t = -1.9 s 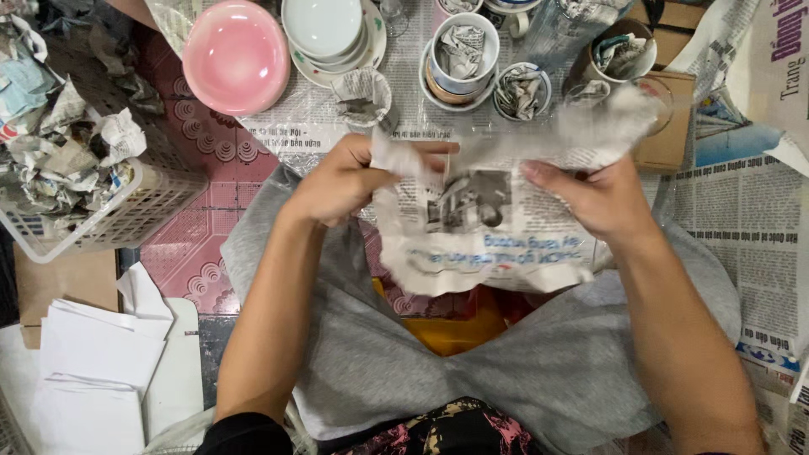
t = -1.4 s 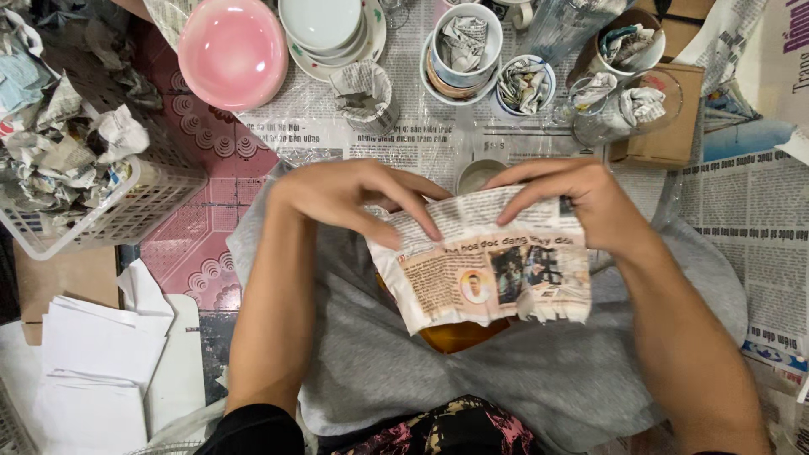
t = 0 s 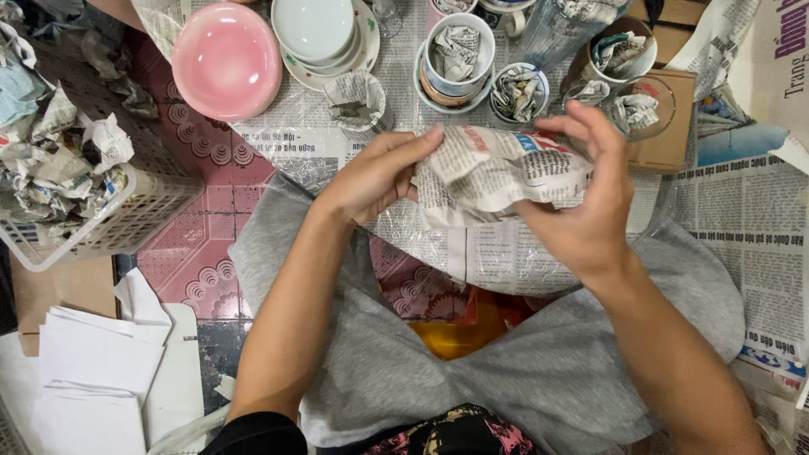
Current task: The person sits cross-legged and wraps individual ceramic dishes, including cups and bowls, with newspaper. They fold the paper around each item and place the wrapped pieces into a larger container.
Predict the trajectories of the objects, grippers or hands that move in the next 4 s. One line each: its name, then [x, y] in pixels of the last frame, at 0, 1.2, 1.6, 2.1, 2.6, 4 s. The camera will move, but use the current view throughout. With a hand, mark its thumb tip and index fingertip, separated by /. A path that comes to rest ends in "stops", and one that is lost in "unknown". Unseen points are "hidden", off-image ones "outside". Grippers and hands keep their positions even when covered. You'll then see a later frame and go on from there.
newspaper sheet with red headline: [499, 174] [502, 188] [478, 219] [486, 171] [497, 200] [495, 185]
left hand: [435, 138]/[448, 161] [449, 180]/[437, 134] [460, 188]/[475, 110] [461, 173]/[471, 155] [463, 211]/[480, 199] [477, 156]/[486, 156]
right hand: [499, 190]/[569, 116] [519, 187]/[522, 168] [517, 231]/[494, 196] [520, 182]/[533, 107] [531, 190]/[501, 173] [495, 192]/[497, 157]

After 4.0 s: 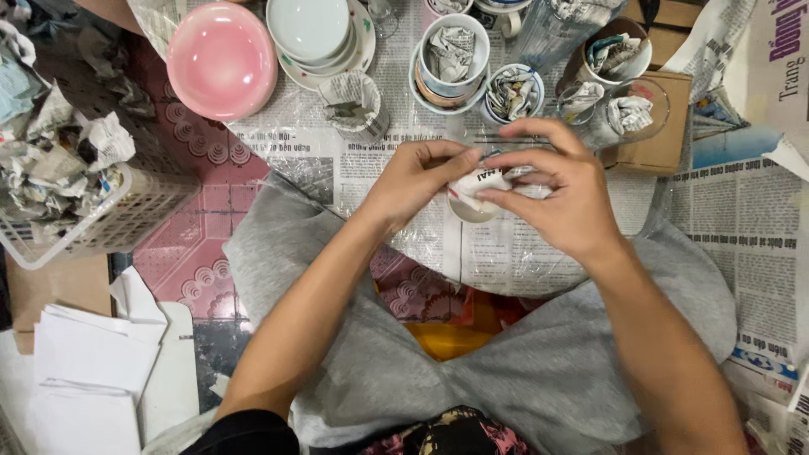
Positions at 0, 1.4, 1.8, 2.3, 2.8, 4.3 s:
newspaper sheet with red headline: [490, 185] [480, 192] [478, 194] [460, 172] [501, 86] outside
small red cup with cream interior: [475, 202] [479, 190] [478, 191] [459, 171] [502, 82] outside
left hand: [472, 156]/[481, 155] [465, 184]/[456, 160] [461, 182]/[459, 168] [449, 159]/[451, 148] [427, 125]/[455, 76] [453, 142]/[465, 92]
right hand: [490, 192]/[492, 157] [490, 188]/[500, 180] [491, 186]/[487, 177] [464, 222]/[465, 185] [498, 148]/[504, 121] outside

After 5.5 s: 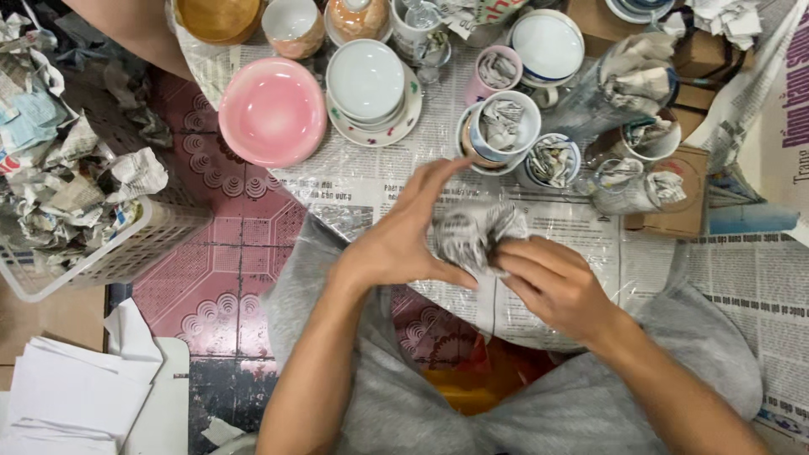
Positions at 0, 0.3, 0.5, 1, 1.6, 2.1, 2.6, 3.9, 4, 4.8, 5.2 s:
newspaper sheet with blue headline: [477, 236] [492, 256] [502, 260] [512, 271] [518, 265] [520, 274] [518, 258] [538, 245] [536, 233] [530, 209] [528, 223]
white cup with blue logo: [474, 240] [487, 258] [494, 261] [504, 271] [510, 264] [515, 273] [515, 258] [519, 242] [517, 231] [519, 207] [526, 217]
left hand: [471, 291]/[469, 158] [488, 304]/[513, 214] [490, 304]/[523, 217] [495, 314]/[534, 231] [511, 315]/[533, 231] [492, 312]/[547, 239] [500, 293]/[549, 223] [503, 279]/[538, 202] [502, 270]/[532, 192] [510, 238]/[523, 161] [536, 253]/[528, 167]
right hand: [501, 273]/[499, 258] [517, 297]/[514, 279] [541, 283]/[541, 268] [555, 272]/[558, 258] [540, 256]/[559, 249] [579, 267]/[591, 249] [539, 296]/[534, 275] [555, 302]/[565, 248] [558, 284]/[560, 244] [575, 247]/[590, 200] [601, 331]/[689, 314]

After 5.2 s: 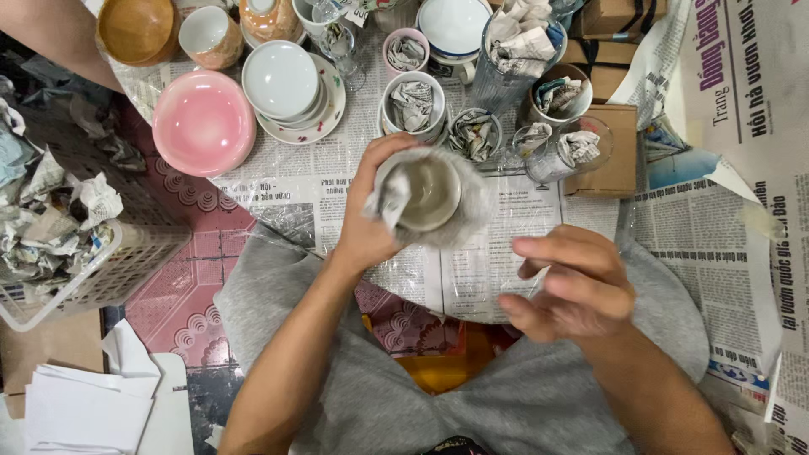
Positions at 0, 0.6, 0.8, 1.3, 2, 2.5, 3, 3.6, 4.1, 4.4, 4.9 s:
newspaper sheet with blue headline: [427, 198] [465, 187] [505, 154] [512, 149] [453, 186] [423, 204] [389, 214] [370, 226] [375, 216] [370, 216] [378, 216]
white cup with blue logo: [425, 193] [456, 197] [490, 176] [496, 174] [472, 193] [451, 212] [429, 222] [428, 225] [443, 229] [457, 237] [468, 223]
left hand: [444, 227]/[414, 145] [465, 245]/[430, 165] [459, 241]/[427, 161] [437, 217]/[427, 176] [392, 198]/[396, 169] [346, 205]/[328, 151] [386, 243]/[338, 171] [346, 241]/[340, 209] [339, 239]/[330, 214] [325, 237]/[305, 205] [355, 215]/[296, 171]
right hand: [494, 292]/[546, 261] [434, 239]/[444, 186] [495, 181]/[491, 143] [519, 172]/[487, 144] [501, 177]/[475, 167] [479, 190]/[454, 185] [435, 222]/[431, 205] [422, 227]/[426, 194] [421, 245]/[445, 221] [429, 247]/[440, 222] [435, 240]/[459, 229]

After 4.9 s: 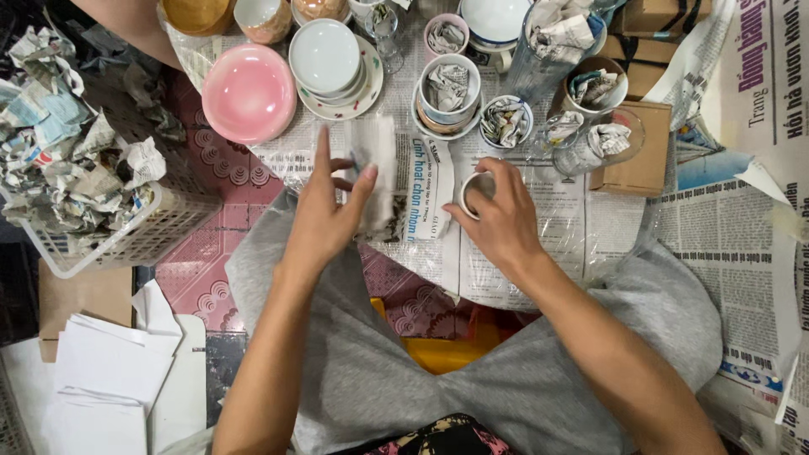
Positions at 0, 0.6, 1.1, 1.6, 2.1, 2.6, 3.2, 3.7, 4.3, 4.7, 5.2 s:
newspaper sheet with blue headline: [394, 179] [399, 172] [389, 180] [379, 189] [374, 193] [407, 188] [462, 138] [472, 185] [478, 167] [454, 189] [468, 184]
left hand: [372, 175]/[319, 128] [368, 164]/[350, 153] [375, 177]/[337, 157] [362, 185]/[358, 166] [362, 192]/[355, 163] [386, 202]/[331, 114] [425, 192]/[415, 118] [439, 208]/[454, 156] [465, 208]/[473, 185] [453, 187]/[475, 160] [434, 172]/[459, 159]
right hand: [447, 212]/[472, 203] [429, 215]/[446, 196] [423, 230]/[401, 207] [422, 212]/[404, 196] [411, 243]/[402, 216] [450, 211]/[458, 180] [487, 184]/[488, 138] [499, 178]/[498, 155] [482, 178]/[503, 112] [473, 203]/[467, 191] [497, 174]/[494, 133]

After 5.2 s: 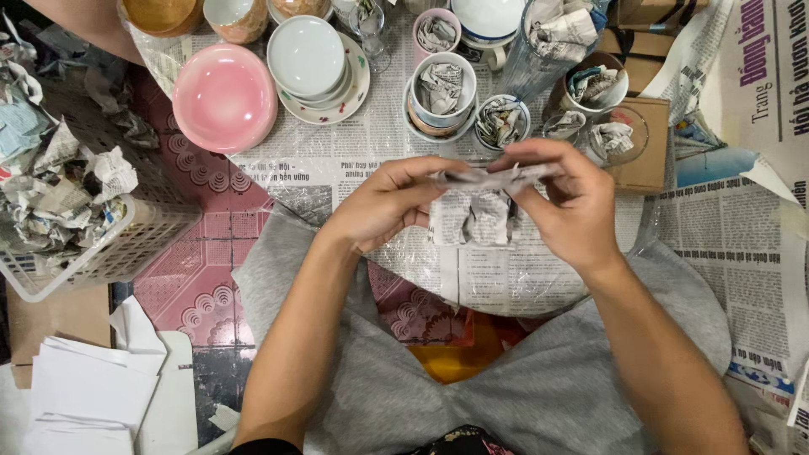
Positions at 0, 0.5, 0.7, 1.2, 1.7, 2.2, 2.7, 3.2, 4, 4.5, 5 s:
newspaper sheet with blue headline: [480, 200] [468, 209] [467, 206] [470, 166] [497, 181] [483, 176] [496, 204] [482, 198] [486, 204] [456, 143] hidden
white cup with blue logo: [489, 205] [489, 205] [489, 205] [489, 205] [489, 205] [489, 205] [489, 205] [485, 194] [483, 203] [437, 135] outside
left hand: [443, 189]/[469, 173] [417, 192]/[454, 199] [448, 211]/[463, 197] [461, 185]/[462, 151] [460, 195]/[473, 170] [460, 184]/[464, 149] [476, 205]/[474, 195] [484, 228]/[480, 159] [494, 243]/[483, 162] [455, 190]/[430, 69] [410, 81]/[396, 51]
right hand: [510, 189]/[507, 148] [514, 206]/[491, 202] [517, 210]/[491, 202] [487, 187]/[507, 160] [533, 173]/[515, 169] [507, 188]/[509, 147] [514, 196]/[513, 174] [496, 197]/[498, 195] [492, 259]/[488, 203] [479, 178]/[471, 155] outside

